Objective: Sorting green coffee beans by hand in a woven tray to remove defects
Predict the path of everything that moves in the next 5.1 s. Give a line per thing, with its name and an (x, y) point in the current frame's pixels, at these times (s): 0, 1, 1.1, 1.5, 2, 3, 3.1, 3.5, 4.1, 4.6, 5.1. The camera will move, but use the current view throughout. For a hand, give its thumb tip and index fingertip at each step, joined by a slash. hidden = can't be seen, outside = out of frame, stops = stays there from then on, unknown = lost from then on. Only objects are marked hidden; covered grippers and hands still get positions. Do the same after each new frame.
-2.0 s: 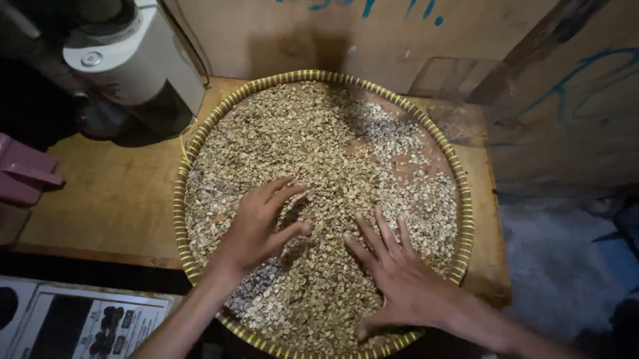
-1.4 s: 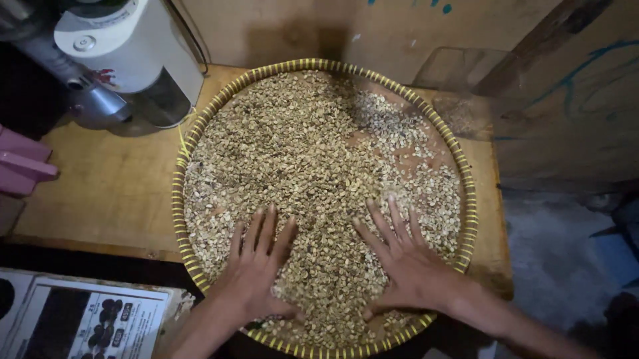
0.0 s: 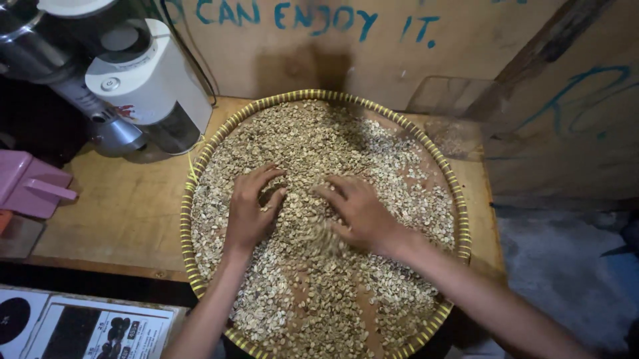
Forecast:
pile of green coffee beans: (319, 224) (319, 225) (318, 226) (322, 227) (320, 227) (322, 219) (322, 216) (320, 214) (315, 211) stops
left hand: (285, 192)/(283, 174) (339, 245)/(334, 203) (333, 234)/(329, 193) (307, 192)/(282, 162) (273, 176)/(247, 164) (329, 229)/(330, 213) (318, 219)/(317, 198) (278, 201)/(282, 180) (278, 203)/(285, 189) (295, 210)/(300, 198) (294, 208)/(299, 198)
right hand: (326, 226)/(313, 186) (341, 288)/(334, 230) (347, 288)/(337, 229) (347, 221)/(355, 174) (278, 174)/(279, 142) (341, 182)/(334, 175) (338, 181)/(330, 174) (304, 216)/(296, 185) (312, 209)/(307, 206) (328, 190)/(322, 183) (316, 197)/(316, 191)

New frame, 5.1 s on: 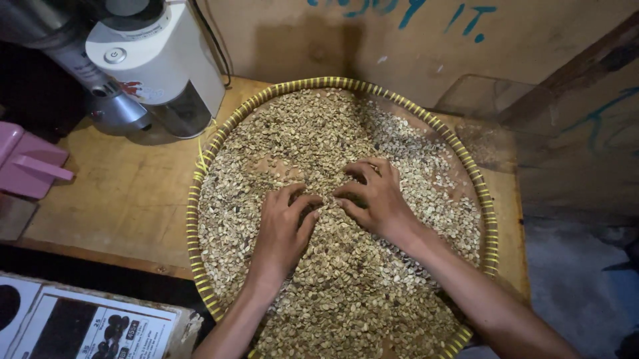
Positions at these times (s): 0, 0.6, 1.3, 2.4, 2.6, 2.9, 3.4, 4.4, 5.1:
right hand: (339, 202)/(339, 195) (358, 182)/(355, 174) (343, 196)/(336, 192) (361, 169)/(353, 165) (362, 171)/(353, 169) (362, 171)/(350, 171) (365, 169)/(362, 166) (362, 176)/(346, 173) (334, 209)/(330, 203)

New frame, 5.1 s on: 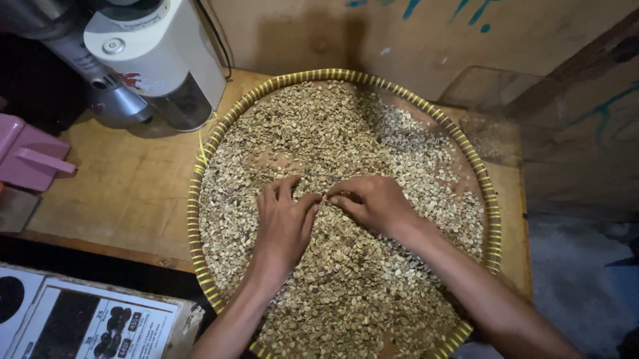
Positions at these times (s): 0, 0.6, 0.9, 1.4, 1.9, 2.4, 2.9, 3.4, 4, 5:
left hand: (315, 209)/(318, 205) (313, 212)/(323, 202) (315, 212)/(323, 206) (314, 210)/(324, 209) (311, 212)/(317, 210) (322, 209)/(327, 200) (325, 211)/(324, 197) (323, 212)/(323, 196) (322, 216)/(332, 210) (321, 215)/(322, 201)
right hand: (334, 203)/(330, 197) (330, 205)/(327, 200) (329, 204)/(325, 201) (327, 207)/(326, 205) (327, 211)/(326, 207) (376, 156)/(374, 165) (346, 184)/(346, 183) (341, 197)/(334, 192) (349, 201)/(339, 201) (336, 198)/(338, 194)

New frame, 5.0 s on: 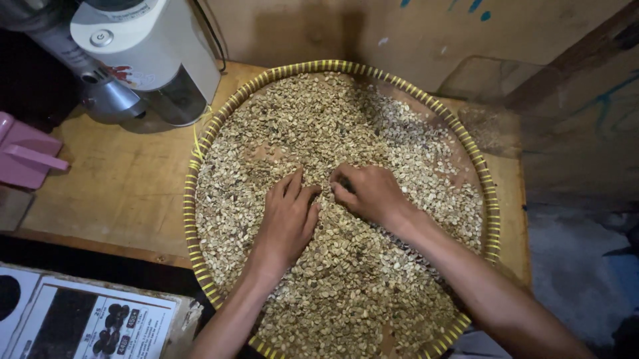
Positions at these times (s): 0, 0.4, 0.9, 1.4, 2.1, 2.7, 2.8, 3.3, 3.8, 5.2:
left hand: (318, 209)/(320, 195) (315, 209)/(322, 201) (318, 204)/(322, 201) (312, 205)/(315, 200) (311, 207)/(313, 203) (317, 216)/(328, 210) (318, 221)/(333, 217) (316, 207)/(320, 198) stops
right hand: (333, 192)/(335, 188) (368, 151)/(367, 158) (337, 189)/(343, 183) (349, 189)/(343, 183) (339, 201)/(331, 197) (359, 173)/(362, 182) (359, 173)/(364, 185) (369, 151)/(364, 164) (375, 148)/(366, 161) (357, 162)/(357, 180)

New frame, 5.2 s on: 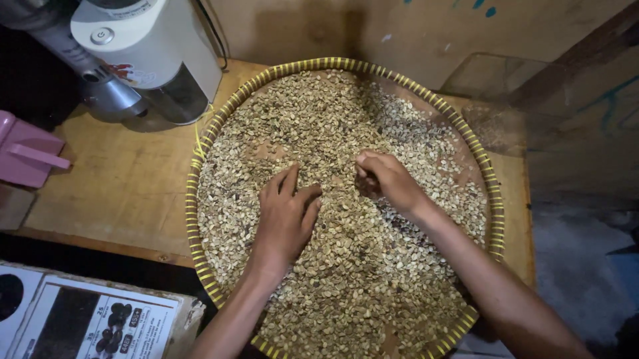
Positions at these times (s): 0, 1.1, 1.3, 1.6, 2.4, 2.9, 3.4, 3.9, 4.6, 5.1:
small handful of coffee beans: hidden hidden hidden hidden (376, 181) (372, 183) (371, 195) (366, 187) (368, 185) (367, 192)
left hand: (317, 204)/(320, 195) (328, 201)/(328, 199) (330, 203)/(330, 201) (328, 198)/(325, 198) (329, 179)/(325, 175) (343, 171)/(346, 167) (370, 193)/(366, 185) (352, 169)/(343, 171) (368, 186)/(351, 151) (363, 195)/(343, 154)
right hand: (359, 161)/(359, 179) (358, 170)/(362, 183) (360, 169)/(365, 182) (360, 170)/(364, 183) (381, 141)/(341, 162) (374, 151)/(343, 164) (384, 135)/(329, 175) (391, 132)/(336, 168) (389, 132)/(332, 168) (385, 139)/(329, 175)

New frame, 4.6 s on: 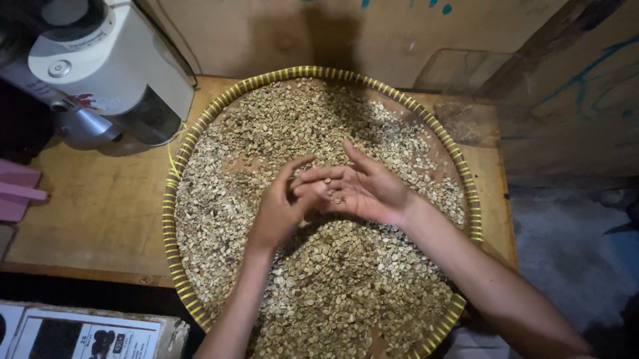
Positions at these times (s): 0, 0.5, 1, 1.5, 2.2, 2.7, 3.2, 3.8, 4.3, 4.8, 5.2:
small handful of coffee beans: (332, 191) (331, 198) (329, 194) (328, 192) (334, 187) hidden hidden hidden hidden (357, 191) hidden
left hand: (330, 192)/(315, 159) (330, 201)/(309, 162) (325, 191)/(289, 154) (320, 186)/(288, 154) (331, 185)/(324, 166) (284, 183)/(279, 166) (283, 182)/(288, 178) (298, 192)/(300, 193) (306, 191)/(307, 189) stops
right hand: (347, 137)/(297, 177) (342, 145)/(294, 185) (348, 139)/(292, 166) (357, 137)/(296, 162) (351, 139)/(306, 164) (369, 131)/(364, 141) (358, 139)/(345, 146) (341, 194)/(335, 192) (349, 201)/(342, 195) (345, 203)/(335, 195) (342, 203)/(334, 200)

